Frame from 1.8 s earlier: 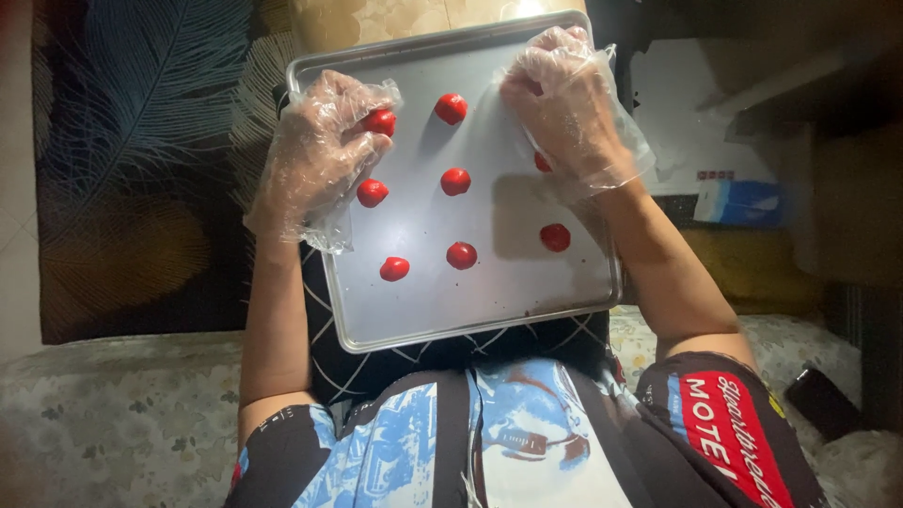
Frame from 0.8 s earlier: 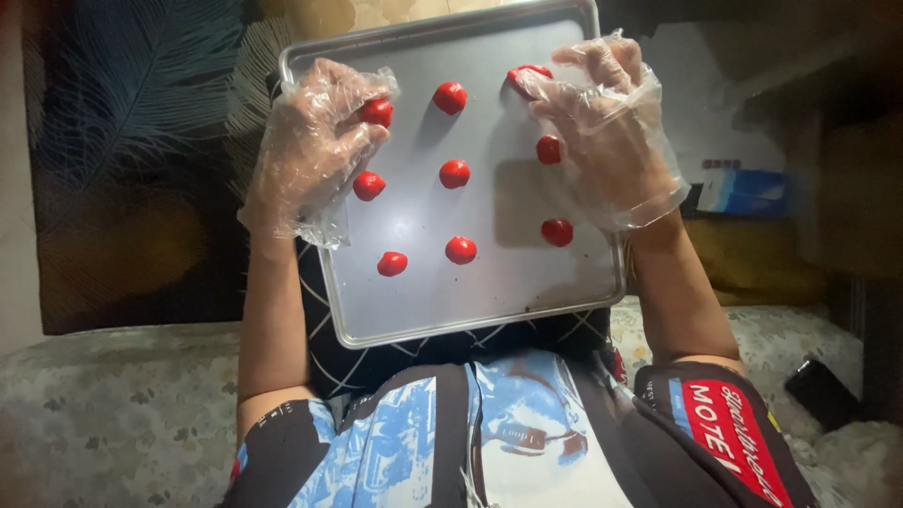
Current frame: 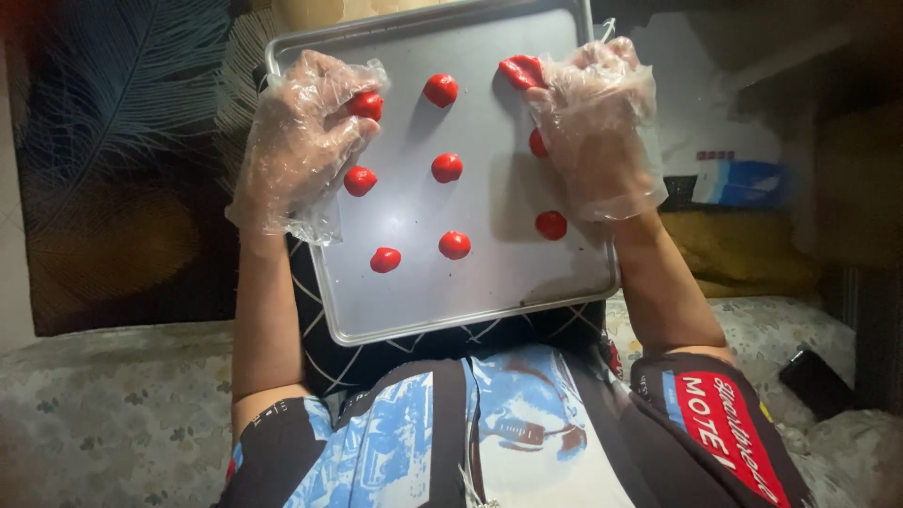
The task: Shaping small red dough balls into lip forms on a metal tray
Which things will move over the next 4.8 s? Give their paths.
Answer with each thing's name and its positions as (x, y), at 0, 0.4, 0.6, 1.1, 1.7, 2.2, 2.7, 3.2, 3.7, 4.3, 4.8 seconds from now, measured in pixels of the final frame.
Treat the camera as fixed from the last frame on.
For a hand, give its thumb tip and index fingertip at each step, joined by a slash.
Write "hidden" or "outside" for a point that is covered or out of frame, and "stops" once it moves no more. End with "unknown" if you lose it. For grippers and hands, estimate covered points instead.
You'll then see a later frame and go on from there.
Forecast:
left hand: (364, 121)/(379, 84) (364, 123)/(381, 91) (364, 121)/(376, 87) (365, 121)/(375, 85) (365, 123)/(376, 83) (368, 122)/(377, 83) (373, 122)/(382, 83) (370, 120)/(378, 85) (372, 121)/(376, 90) (379, 119)/(383, 90) (381, 112)/(388, 106)
right hand: (542, 88)/(559, 107) (556, 155)/(574, 132) (511, 82)/(527, 73) (527, 100)/(525, 86) (524, 90)/(502, 77) (529, 105)/(532, 105) (531, 83)/(551, 104) (500, 63)/(504, 66) (508, 70)/(513, 86) (494, 76)/(509, 64) (509, 63)/(508, 63)

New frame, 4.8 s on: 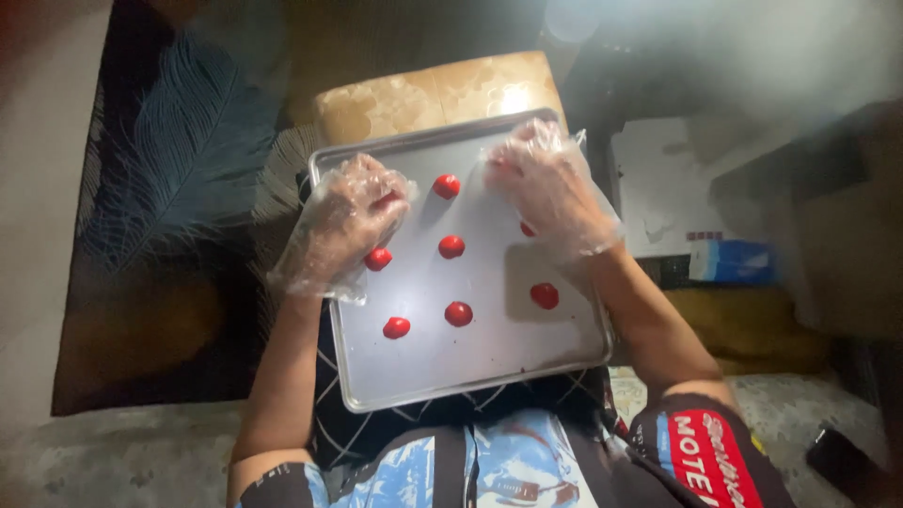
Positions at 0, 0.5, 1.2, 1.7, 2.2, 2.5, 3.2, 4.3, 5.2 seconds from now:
right hand: (501, 167)/(500, 167) (518, 139)/(509, 83) (512, 162)/(519, 170) (506, 166)/(513, 176) (514, 178)/(520, 174) (513, 169)/(522, 159) (497, 177)/(507, 141) (516, 190)/(510, 180) (496, 176)/(499, 155)

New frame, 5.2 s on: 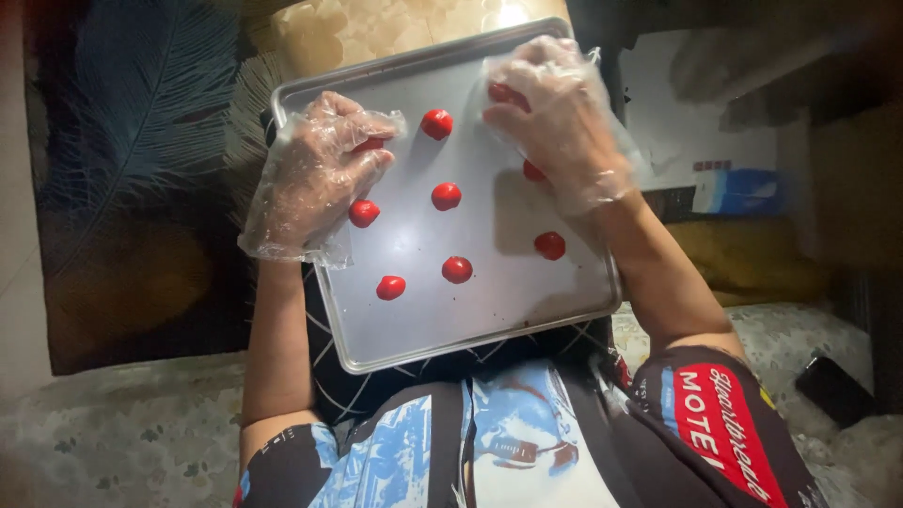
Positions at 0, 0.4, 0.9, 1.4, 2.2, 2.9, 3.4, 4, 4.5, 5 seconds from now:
right hand: (491, 109)/(494, 82) (503, 98)/(514, 105) (537, 173)/(555, 133) (535, 164)/(527, 166) (537, 179)/(542, 173) (542, 169)/(525, 158) (514, 164)/(528, 154) (529, 167)/(526, 164) (531, 200)/(532, 168) (535, 198)/(539, 174)

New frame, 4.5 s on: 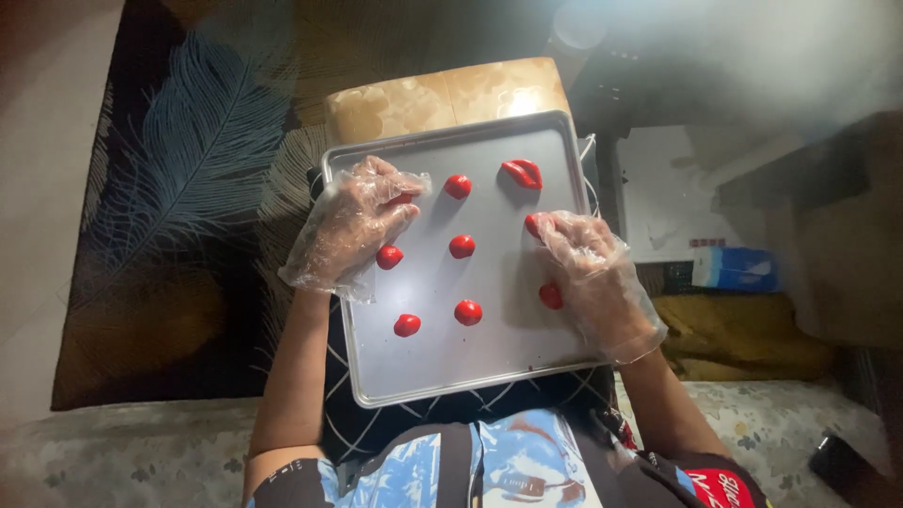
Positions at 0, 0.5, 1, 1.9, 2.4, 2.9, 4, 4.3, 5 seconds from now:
right hand: (534, 250)/(535, 224) (538, 249)/(541, 229) (519, 224)/(529, 223) (534, 254)/(539, 222) (533, 231)/(548, 206) (520, 233)/(546, 194) (532, 224)/(525, 223) (520, 240)/(524, 213) (525, 259)/(536, 228)

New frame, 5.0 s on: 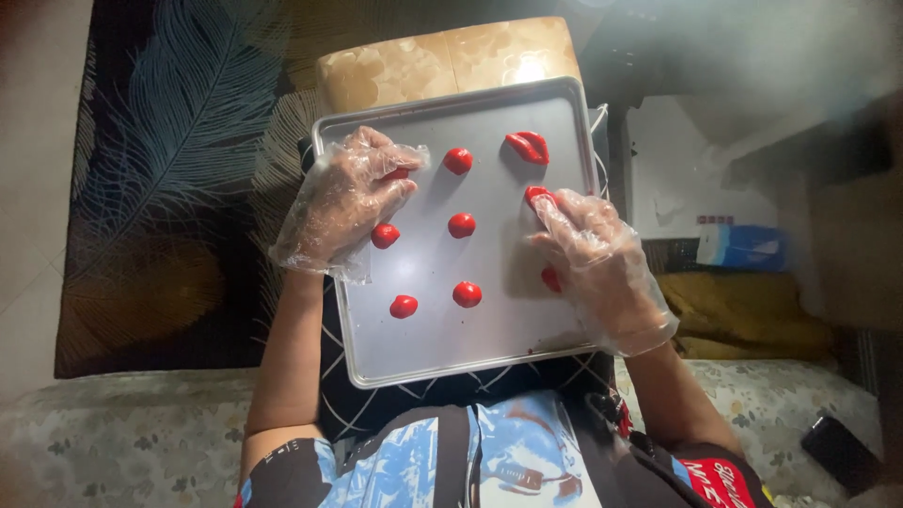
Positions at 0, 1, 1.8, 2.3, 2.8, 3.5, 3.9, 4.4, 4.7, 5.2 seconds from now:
right hand: (529, 241)/(541, 208) (530, 224)/(536, 197) (518, 194)/(532, 193) (515, 221)/(524, 206) (533, 237)/(551, 203) (547, 214)/(560, 209) (549, 216)/(545, 187) (549, 244)/(544, 204) (549, 224)/(553, 196) (542, 191)/(562, 187)

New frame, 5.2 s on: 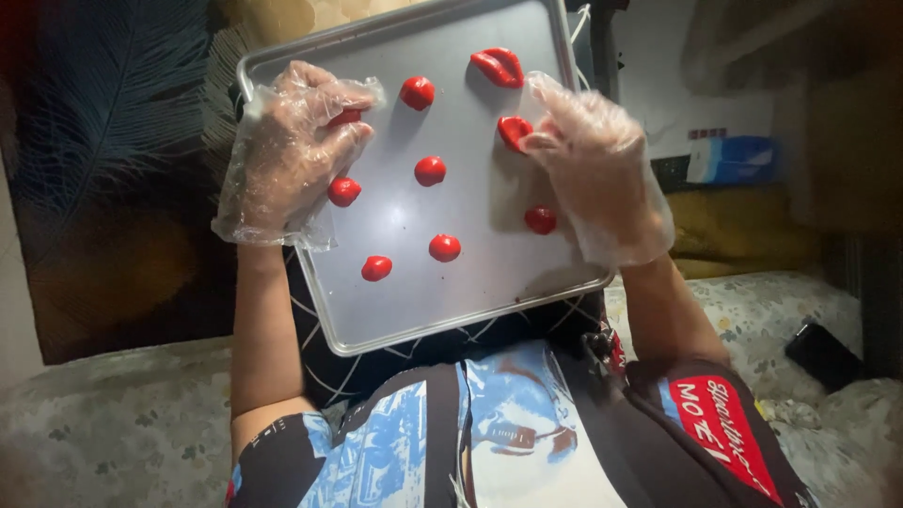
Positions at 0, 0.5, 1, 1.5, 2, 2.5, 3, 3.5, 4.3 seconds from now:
right hand: (516, 118)/(540, 111) (519, 140)/(526, 137) (487, 142)/(509, 109) (497, 147)/(500, 121) (507, 102)/(500, 88) (485, 55)/(487, 64) (488, 53)/(484, 69) (486, 74)/(482, 66) (569, 75)/(551, 95)

